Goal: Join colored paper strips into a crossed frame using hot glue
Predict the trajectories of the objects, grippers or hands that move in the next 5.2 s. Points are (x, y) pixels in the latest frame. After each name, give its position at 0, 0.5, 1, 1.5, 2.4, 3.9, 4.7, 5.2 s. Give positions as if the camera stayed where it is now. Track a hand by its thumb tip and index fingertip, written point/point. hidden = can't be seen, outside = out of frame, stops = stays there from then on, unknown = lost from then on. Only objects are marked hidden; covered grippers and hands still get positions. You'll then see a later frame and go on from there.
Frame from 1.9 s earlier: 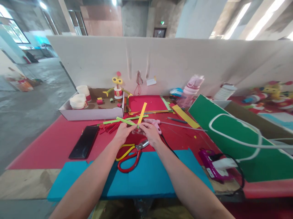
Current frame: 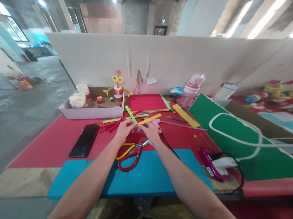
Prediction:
joined yellow and green paper strips: (138, 123) (138, 123) (137, 124) (137, 125) (139, 124) (146, 120) (146, 120) (144, 122)
right hand: (138, 124)/(139, 126) (138, 124)/(138, 125) (140, 124)/(140, 124) (138, 124)/(139, 124) (138, 123)/(139, 127) (145, 119)/(146, 122) (146, 119)/(147, 121) (144, 121)/(144, 123)

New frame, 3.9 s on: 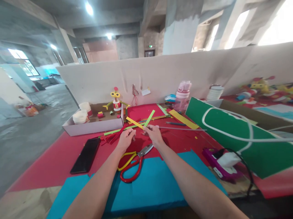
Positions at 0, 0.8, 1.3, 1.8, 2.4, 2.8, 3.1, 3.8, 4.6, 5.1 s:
joined yellow and green paper strips: (144, 127) (145, 127) (144, 128) (136, 132) stops
left hand: (136, 130)/(135, 136) (132, 128)/(134, 132) (137, 130)/(136, 137) (138, 133)/(136, 140) (138, 136)/(134, 141) (135, 131)/(132, 137) (133, 130)/(130, 137) (136, 134)/(133, 143) (137, 130)/(137, 140) (138, 130)/(137, 138)
right hand: (143, 126)/(144, 129) (144, 125)/(146, 128) (141, 127)/(143, 129) (138, 131)/(140, 131) (136, 137)/(138, 137) (140, 132)/(141, 132) (137, 131)/(137, 130) (137, 135)/(133, 134) (141, 128)/(140, 127) (141, 126)/(141, 129)

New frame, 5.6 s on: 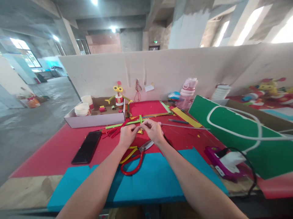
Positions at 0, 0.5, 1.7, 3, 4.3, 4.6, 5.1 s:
right hand: (140, 124)/(141, 126) (144, 121)/(144, 124) (139, 130)/(142, 131) (145, 120)/(147, 126) (146, 122)/(147, 125) (149, 117)/(147, 123) (150, 118)/(152, 123)

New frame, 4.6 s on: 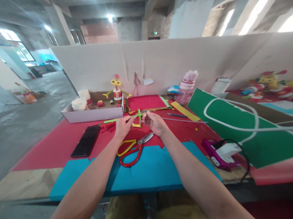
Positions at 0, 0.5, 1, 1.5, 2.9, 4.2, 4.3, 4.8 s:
joined yellow and green paper strips: (140, 122) (140, 122) (140, 122) (139, 121) (137, 119) (138, 117) stops
left hand: (136, 117)/(134, 124) (136, 118)/(136, 124) (135, 121)/(139, 120) (132, 120)/(137, 118) (136, 117)/(136, 119) (138, 118)/(138, 119) (138, 119)/(138, 119) (137, 118)/(136, 120)
right hand: (147, 111)/(146, 116) (148, 111)/(150, 117) (142, 119)/(144, 123) (141, 121)/(141, 124) (138, 119)/(138, 120) (139, 118)/(139, 118) (139, 118)/(139, 118) (141, 118)/(142, 119)

